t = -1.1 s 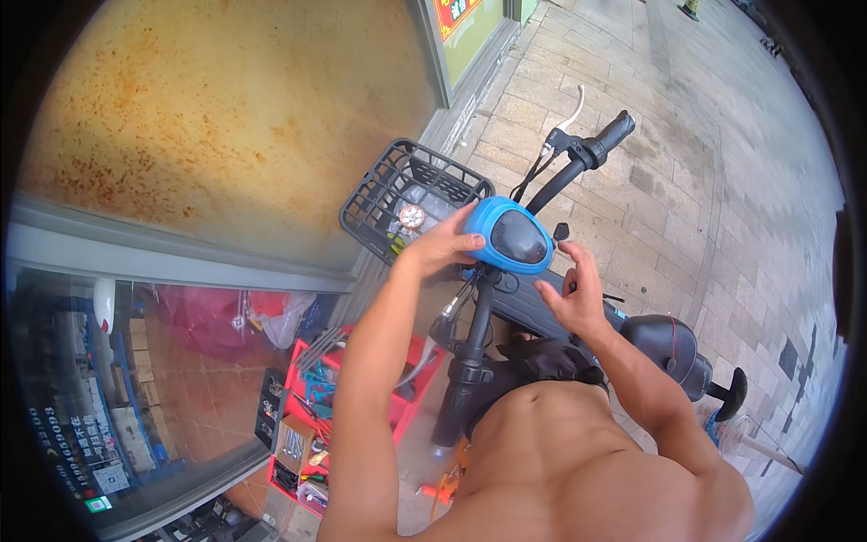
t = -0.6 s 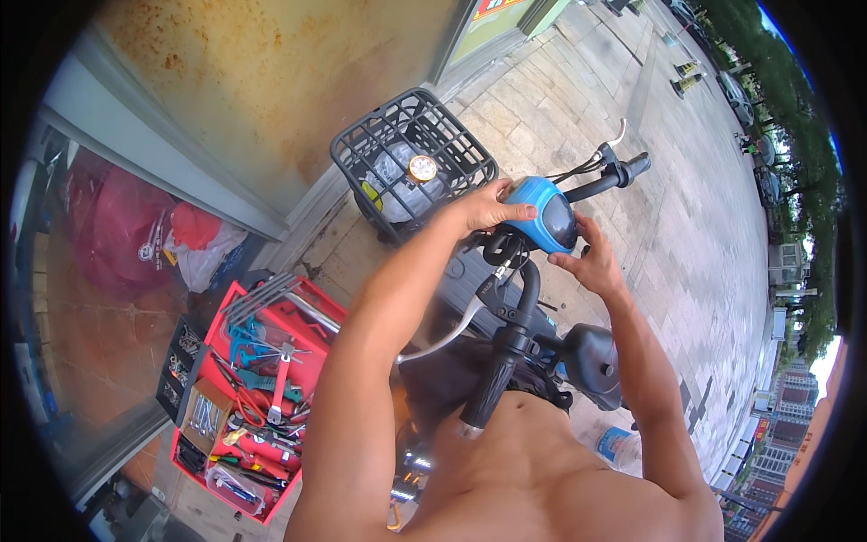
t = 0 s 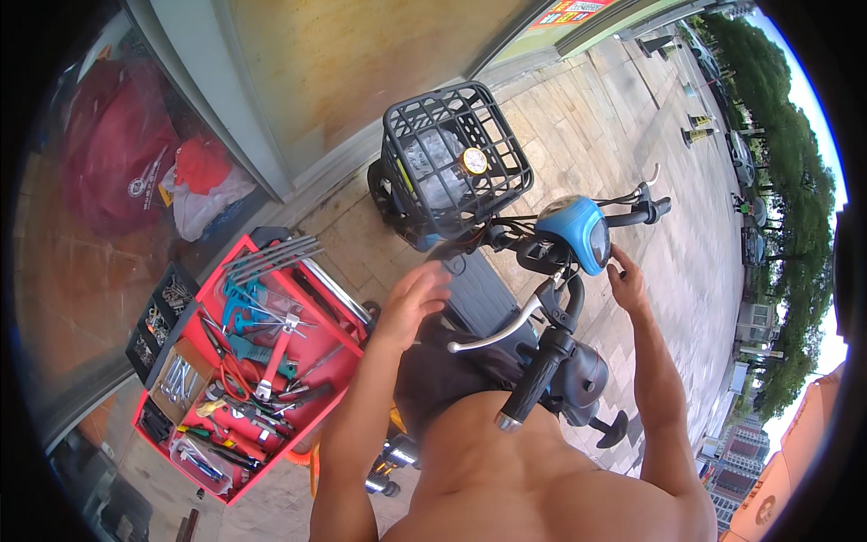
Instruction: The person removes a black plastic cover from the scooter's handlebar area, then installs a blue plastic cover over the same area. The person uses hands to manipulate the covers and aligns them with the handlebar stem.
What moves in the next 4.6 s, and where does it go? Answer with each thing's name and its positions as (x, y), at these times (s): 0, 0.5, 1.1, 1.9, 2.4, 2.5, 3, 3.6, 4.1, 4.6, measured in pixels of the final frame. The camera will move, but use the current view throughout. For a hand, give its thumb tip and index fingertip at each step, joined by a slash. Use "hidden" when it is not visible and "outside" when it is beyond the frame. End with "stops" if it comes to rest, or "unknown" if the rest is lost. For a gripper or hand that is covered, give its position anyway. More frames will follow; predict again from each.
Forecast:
small orange device with wires: (474, 160) (474, 160) (474, 160) (455, 159) (371, 127) (323, 157) (477, 337) (559, 430) (518, 455) (470, 496)
small black part with red wire: (588, 386) (588, 386) (588, 386) (588, 386) (585, 386) (583, 384) (582, 370) (571, 401) (511, 440) (452, 493)
black scooter key: (609, 251) (609, 251) (609, 251) (609, 251) (609, 251) (609, 251) (609, 251) (609, 251) (609, 251) (584, 235)
left hand: (430, 275)/(439, 266) (412, 306)/(417, 297) (393, 289)/(389, 279) (432, 168)/(434, 139) (350, 113)/(334, 94) (298, 137)/(284, 118) (300, 440)/(305, 432) (536, 412)/(525, 402) (497, 440)/(496, 435) (448, 487)/(452, 475)
right hand: (612, 268)/(611, 246) (605, 263)/(606, 240) (594, 273)/(597, 257) (558, 393)/(558, 379) (574, 388)/(586, 384) (572, 385)/(586, 380) (566, 370)/(575, 363) (552, 413)/(549, 392) (538, 426)/(525, 414) (567, 201)/(560, 208)

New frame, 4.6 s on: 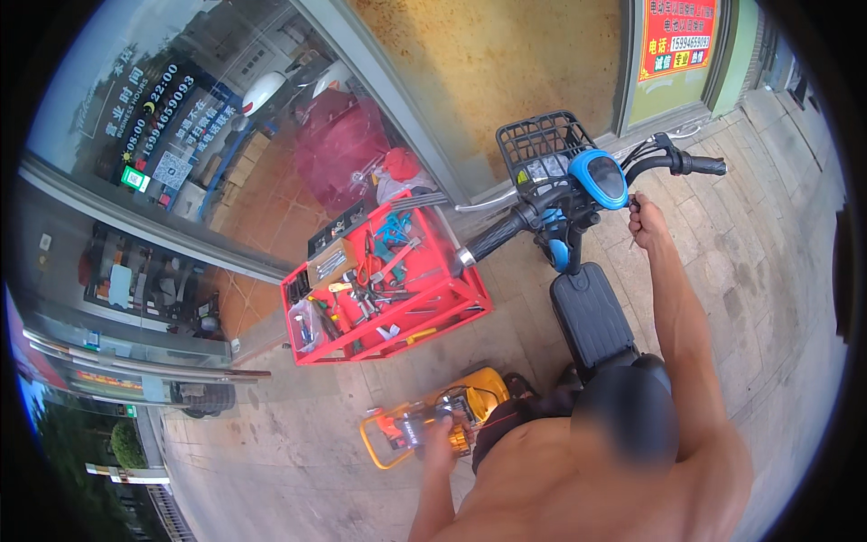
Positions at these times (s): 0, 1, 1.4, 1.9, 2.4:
small orange device with wires: (457, 436) (438, 478) (457, 473) (472, 483) outside
small black part with red wire: (440, 411) (397, 465) (411, 460) (429, 467) outside
black scooter key: (634, 205) hidden hidden (517, 360) (443, 439)
left hand: (448, 419)/(461, 416) (415, 471)/(429, 464) (428, 465)/(443, 459) (448, 474)/(460, 469) outside
right hand: (638, 192)/(632, 198) (444, 278)/(447, 276) (450, 292)/(448, 289) (525, 362)/(523, 362) (460, 432)/(461, 427)

